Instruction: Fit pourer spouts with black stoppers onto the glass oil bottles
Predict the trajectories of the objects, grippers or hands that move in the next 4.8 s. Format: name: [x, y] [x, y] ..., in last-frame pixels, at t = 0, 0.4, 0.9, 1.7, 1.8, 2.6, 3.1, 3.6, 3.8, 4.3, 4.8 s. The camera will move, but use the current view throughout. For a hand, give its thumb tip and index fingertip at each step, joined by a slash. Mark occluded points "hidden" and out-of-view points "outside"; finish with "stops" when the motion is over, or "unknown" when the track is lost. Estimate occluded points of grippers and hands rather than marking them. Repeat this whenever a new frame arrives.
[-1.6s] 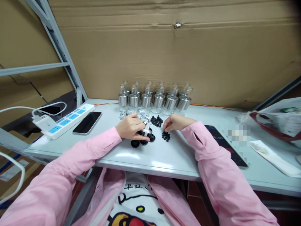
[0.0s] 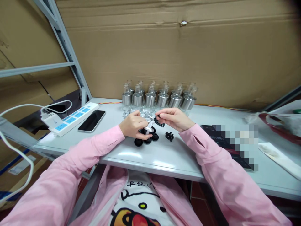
silver pourer spout: [150, 127] [149, 125] [150, 125] [150, 124] [150, 124] [149, 124] [151, 122] [157, 114] [158, 114] [162, 111] [157, 116]
small black plug: [157, 117] [157, 116] [155, 118] [155, 117] [155, 117] [155, 117] [155, 116] [162, 108] [162, 108] [166, 106] [162, 110]
left hand: [153, 135]/[141, 129] [152, 132]/[140, 128] [152, 133]/[141, 129] [154, 135]/[141, 128] [153, 135]/[141, 127] [155, 134]/[142, 127] [155, 134]/[143, 126] [148, 120]/[146, 119] [149, 124]/[150, 120] [151, 126]/[149, 120] [150, 125]/[147, 120]
right hand: [159, 117]/[156, 115] [158, 115]/[159, 118] [156, 117]/[157, 119] [158, 112]/[149, 118] [157, 114]/[149, 118] [156, 116]/[150, 118] [150, 120]/[155, 124] [157, 112]/[162, 117] [157, 111]/[162, 116] [161, 108]/[164, 114] [157, 112]/[157, 117]

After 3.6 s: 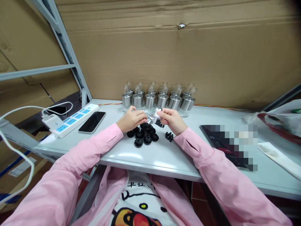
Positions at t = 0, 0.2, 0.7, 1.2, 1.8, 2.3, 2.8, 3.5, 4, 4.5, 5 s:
silver pourer spout: [157, 115] [158, 114] [162, 111] [157, 117] [157, 117] [159, 115] [158, 114] [155, 116] [150, 113] stops
small black plug: [161, 109] [162, 109] [166, 106] [161, 110] [162, 110] [164, 109] [164, 108] [160, 110] [154, 108] [153, 109] [154, 110]
left hand: [148, 121]/[146, 119] [150, 125]/[150, 121] [151, 127]/[149, 121] [150, 125]/[147, 121] [148, 123]/[150, 120] [148, 123]/[148, 123] [148, 124]/[148, 123] [150, 123]/[148, 117] [147, 122]/[151, 113] [148, 124]/[149, 116] [148, 124]/[149, 117]
right hand: [157, 113]/[161, 117] [157, 112]/[162, 117] [161, 109]/[164, 115] [157, 113]/[157, 118] [158, 114]/[157, 117] [160, 111]/[158, 115] [159, 111]/[160, 114] [156, 113]/[156, 118] [151, 123]/[150, 116] [152, 125]/[151, 119] [153, 125]/[151, 121]

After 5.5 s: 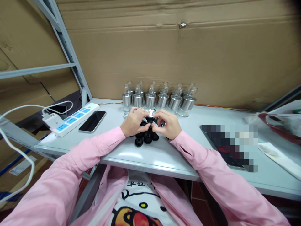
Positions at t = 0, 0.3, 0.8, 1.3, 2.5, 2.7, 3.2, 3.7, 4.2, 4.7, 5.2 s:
silver pourer spout: [151, 114] [153, 114] [151, 118] [150, 122] [149, 117] stops
left hand: [149, 123]/[150, 117] [151, 122]/[151, 115] [150, 122]/[153, 113] [150, 121]/[150, 112] [147, 126]/[145, 123] [147, 127]/[144, 125] [146, 128]/[142, 126] [146, 128]/[142, 127] [146, 126]/[141, 127] [147, 124]/[144, 124] [152, 124]/[152, 115]
right hand: [154, 124]/[153, 121] [155, 123]/[156, 122] [154, 121]/[153, 116] [154, 122]/[152, 117] [153, 127]/[152, 123] [152, 129]/[153, 125] [152, 129]/[155, 127] [152, 129]/[155, 128] [152, 128]/[155, 127] [152, 126]/[153, 125] [153, 122]/[149, 118]

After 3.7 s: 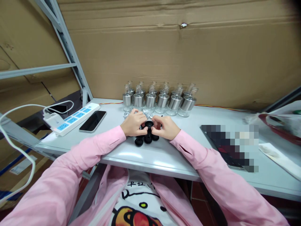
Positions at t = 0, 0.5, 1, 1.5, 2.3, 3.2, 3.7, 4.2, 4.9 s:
black spout flip lid: hidden hidden hidden hidden [162, 123] [156, 120] [154, 125] [154, 123] [155, 119]
left hand: [146, 128]/[142, 127] [146, 126]/[142, 127] [147, 124]/[144, 124] [152, 124]/[152, 115] [151, 123]/[153, 118] [144, 124]/[149, 124] [151, 128]/[147, 127] [152, 126]/[148, 126] [151, 126]/[150, 123]
right hand: [152, 129]/[155, 128] [152, 128]/[155, 127] [152, 126]/[153, 125] [153, 122]/[149, 118] [163, 124]/[163, 125] [158, 119]/[158, 121] [158, 124]/[156, 125] [155, 123]/[157, 122] [157, 116]/[157, 116]

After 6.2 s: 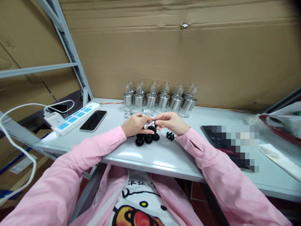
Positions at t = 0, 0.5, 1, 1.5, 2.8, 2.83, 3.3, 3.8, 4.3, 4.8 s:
silver pourer spout: [149, 124] [149, 124] [149, 123] [148, 123] [148, 121] [148, 121] [149, 115] [162, 109] [168, 105] [175, 105]
round black stopper: hidden hidden hidden hidden [143, 123] [143, 122] [144, 115] [157, 109] [164, 104] [171, 106]
black spout flip lid: [152, 124] [152, 124] [151, 125] [149, 124] [152, 121] [152, 121] [154, 117] [167, 108] hidden hidden
glass oil bottle with steel sleeve: [128, 100] [128, 100] [128, 100] [128, 100] [128, 100] [128, 100] [128, 100] [128, 100] [127, 95] [166, 136]
left hand: [155, 135]/[149, 122] [155, 136]/[150, 123] [155, 135]/[150, 122] [154, 127]/[147, 125] [151, 126]/[150, 119] [152, 125]/[150, 117] [153, 120]/[150, 113] [133, 99]/[122, 91] [130, 100]/[123, 94] [168, 154]/[162, 125]
right hand: [155, 123]/[152, 121] [155, 121]/[157, 122] [155, 124]/[156, 121] [153, 123]/[155, 120] [155, 120]/[154, 118] [155, 120]/[154, 118] [155, 118]/[155, 115] [162, 107]/[160, 108] [170, 101]/[167, 103] [176, 98]/[179, 99]

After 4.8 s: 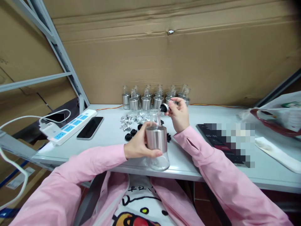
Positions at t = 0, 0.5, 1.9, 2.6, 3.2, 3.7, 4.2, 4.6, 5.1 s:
silver pourer spout: [167, 107] [164, 104] [160, 106] [160, 107] [161, 109] [161, 111] [159, 108] [104, 79] [112, 90]
round black stopper: [164, 108] [161, 107] [160, 112] [160, 113] [160, 115] [160, 117] [159, 117] [107, 85] [112, 94]
black spout flip lid: hidden hidden [162, 100] [161, 100] [161, 102] [161, 104] [160, 101] [100, 73] [111, 85]
glass oil bottle with steel sleeve: [157, 139] [157, 144] [158, 141] [158, 141] [158, 143] [158, 144] [156, 143] [114, 99] [114, 105]
left hand: [162, 157]/[156, 128] [163, 160]/[158, 130] [164, 155]/[159, 129] [164, 156]/[159, 129] [163, 158]/[159, 131] [163, 159]/[160, 131] [161, 159]/[159, 130] [123, 102]/[110, 91] [120, 107]/[111, 98]
right hand: [168, 100]/[171, 101] [165, 102]/[166, 98] [162, 106]/[161, 93] [162, 107]/[158, 97] [162, 110]/[157, 100] [162, 113]/[158, 102] [180, 93]/[167, 93] [177, 95]/[174, 95] [172, 97]/[169, 97]

